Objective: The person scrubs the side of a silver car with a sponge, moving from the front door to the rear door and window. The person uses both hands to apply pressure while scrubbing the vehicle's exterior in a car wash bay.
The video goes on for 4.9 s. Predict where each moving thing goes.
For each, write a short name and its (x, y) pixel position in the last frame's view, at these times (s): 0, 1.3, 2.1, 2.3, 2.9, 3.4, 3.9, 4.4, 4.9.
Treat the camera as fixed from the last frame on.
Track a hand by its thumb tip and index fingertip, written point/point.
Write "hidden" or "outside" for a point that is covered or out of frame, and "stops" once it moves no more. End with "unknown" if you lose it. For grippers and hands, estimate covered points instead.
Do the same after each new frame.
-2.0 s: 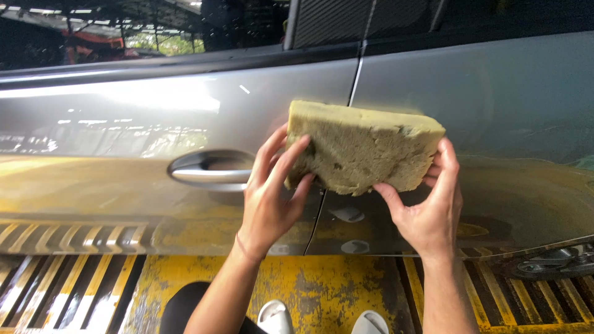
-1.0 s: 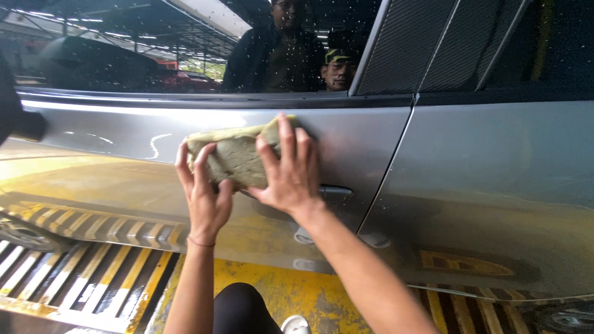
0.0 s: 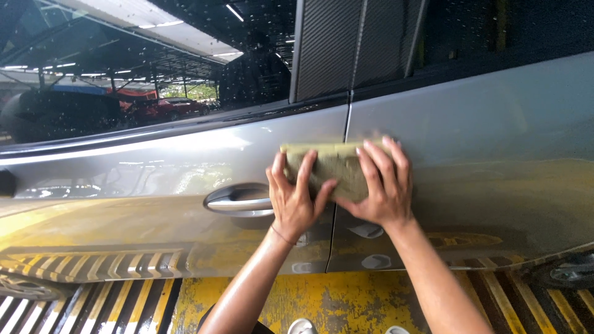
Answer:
yellow-green sponge: (339, 171) (378, 158) (391, 150) (389, 185) (410, 156) (446, 104) (421, 182) (459, 132) (459, 133)
left hand: (334, 184)/(313, 152) (375, 179)/(356, 145) (390, 166)/(371, 131) (384, 205)/(373, 175) (408, 172)/(396, 138) (446, 108)/(432, 66) (416, 198)/(413, 169) (455, 144)/(450, 102) (462, 144)/(466, 102)
right hand: (329, 201)/(357, 150) (364, 188)/(402, 139) (378, 169)/(421, 129) (373, 204)/(416, 173) (397, 173)/(443, 136) (428, 129)/(486, 77) (410, 193)/(451, 169) (433, 149)/(487, 114) (434, 150)/(488, 120)

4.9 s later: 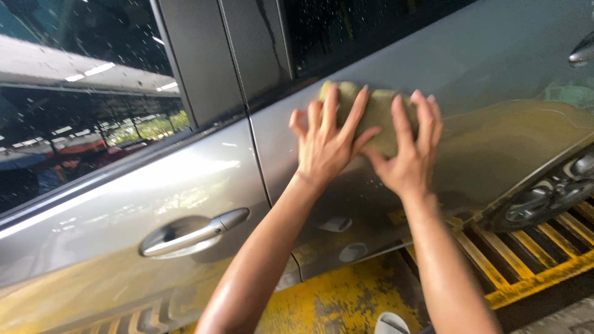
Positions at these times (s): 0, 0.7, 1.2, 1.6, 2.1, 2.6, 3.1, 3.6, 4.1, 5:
yellow-green sponge: (373, 119) (379, 133) (374, 153) (391, 102) (370, 148) (361, 159) (365, 112) (351, 172) (347, 180) (335, 185)
left hand: (378, 129)/(366, 90) (383, 145)/(377, 108) (378, 170)/(371, 137) (397, 109)/(387, 71) (366, 160)/(364, 125) (360, 174)/(357, 142) (362, 122)/(350, 83) (347, 186)/(342, 159) (338, 197)/(329, 172) (324, 199)/(316, 175)
right hand: (359, 140)/(394, 101) (366, 150)/(401, 120) (365, 170)/(398, 144) (377, 119)/(417, 83) (354, 166)/(388, 135) (349, 177)/(378, 151) (354, 131)/(382, 89) (345, 185)/(364, 156) (340, 194)/(358, 167) (327, 197)/(341, 168)

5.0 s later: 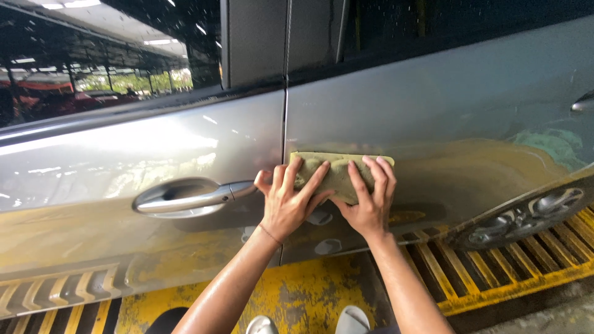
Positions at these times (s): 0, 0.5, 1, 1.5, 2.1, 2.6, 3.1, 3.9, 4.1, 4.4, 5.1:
yellow-green sponge: (341, 178) (331, 160) (274, 135) (173, 164) (411, 128) (308, 132) (227, 152) (375, 151) (351, 187) (339, 209) (333, 191)
left hand: (328, 190)/(327, 165) (320, 175)/(313, 145) (265, 147)/(254, 112) (171, 176)/(137, 152) (398, 144)/(424, 113) (295, 152)/(298, 117) (220, 168)/(202, 126) (369, 174)/(371, 145) (340, 212)/(343, 189) (309, 225)/(326, 209) (299, 201)/(319, 184)
right hand: (327, 189)/(350, 163) (317, 174)/(340, 145) (260, 158)/(284, 118) (176, 182)/(168, 146) (398, 144)/(437, 116) (303, 159)/(325, 118) (223, 173)/(233, 135) (368, 173)/(398, 147) (337, 208)/(362, 185) (334, 215)/(333, 203) (322, 206)/(337, 184)

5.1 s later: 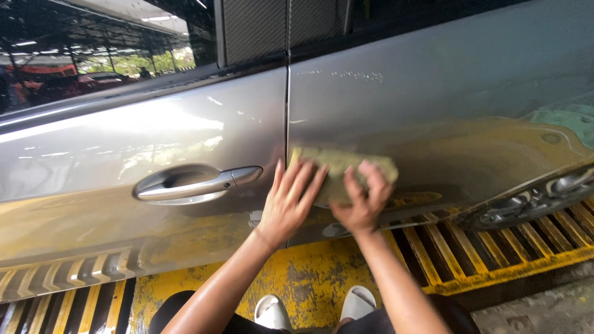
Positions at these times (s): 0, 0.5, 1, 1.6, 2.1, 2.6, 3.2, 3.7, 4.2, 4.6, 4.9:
yellow-green sponge: (342, 176) (317, 165) (318, 182) (375, 103) (360, 191) (423, 105) (376, 177) (427, 125) (396, 162) (443, 83) (379, 165)
left hand: (307, 187)/(327, 169) (279, 177)/(294, 153) (285, 197)/(297, 174) (331, 131)/(349, 71) (329, 196)/(355, 184) (388, 106)/(415, 73) (356, 187)/(392, 171) (402, 132)/(431, 102) (380, 161)/(409, 151) (399, 84)/(434, 50) (339, 169)/(370, 154)
right hand: (330, 191)/(346, 168) (316, 171)/(316, 152) (310, 195)/(319, 176) (362, 121)/(390, 77) (356, 194)/(376, 188) (405, 127)/(455, 94) (365, 192)/(402, 184) (410, 143)/(461, 123) (385, 171)/(425, 162) (425, 98)/(473, 58) (372, 175)/(394, 155)

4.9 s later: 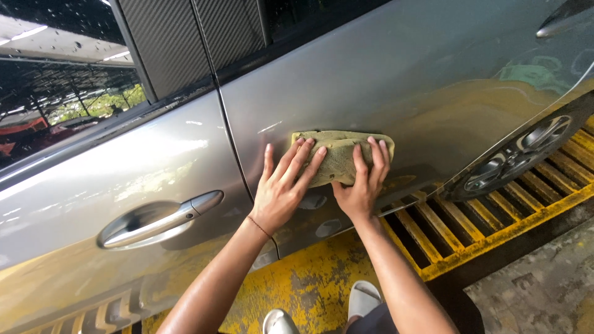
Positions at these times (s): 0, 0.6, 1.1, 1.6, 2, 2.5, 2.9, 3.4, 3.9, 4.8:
yellow-green sponge: (342, 158) (329, 70) (297, 97) (278, 176) (209, 78) (164, 166) (89, 205) (50, 219) (259, 166) (261, 188)
left hand: (302, 170)/(327, 149) (295, 107)/(297, 46) (255, 124)/(258, 74) (255, 213)/(256, 177) (202, 134)/(177, 58) (156, 171)/(132, 157) (57, 224)/(38, 221) (29, 253)/(7, 260) (262, 182)/(239, 169) (259, 205)/(245, 193)
right hand: (341, 168)/(355, 144) (328, 107)/(348, 40) (287, 114)/(300, 70) (286, 190)/(278, 167) (233, 107)/(203, 39) (155, 185)/(157, 145) (109, 217)/(67, 192) (32, 236)/(21, 231) (262, 185)/(264, 163) (266, 205)/(263, 183)

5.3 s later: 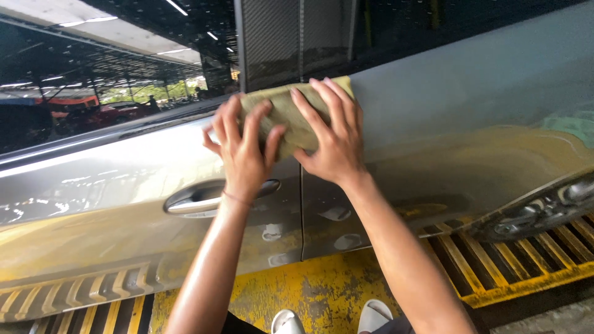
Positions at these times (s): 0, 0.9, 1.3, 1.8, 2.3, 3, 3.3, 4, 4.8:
yellow-green sponge: (291, 117) (303, 160) (286, 124) (272, 171) (237, 164) (212, 162) (206, 160) (214, 159) (250, 128)
left hand: (282, 127)/(267, 106) (292, 170)/(283, 149) (269, 129)/(259, 108) (260, 180)/(249, 161) (225, 178)/(209, 159) (198, 178)/(179, 159) (194, 169)/(175, 152) (202, 168)/(183, 151) (236, 135)/(220, 114)
right hand: (299, 142)/(291, 92) (298, 182)/(307, 145) (280, 144)/(284, 105) (274, 190)/(268, 154) (248, 187)/(230, 150) (229, 186)/(203, 144) (225, 179)/(197, 137) (233, 178)/(207, 139) (265, 147)/(247, 107)

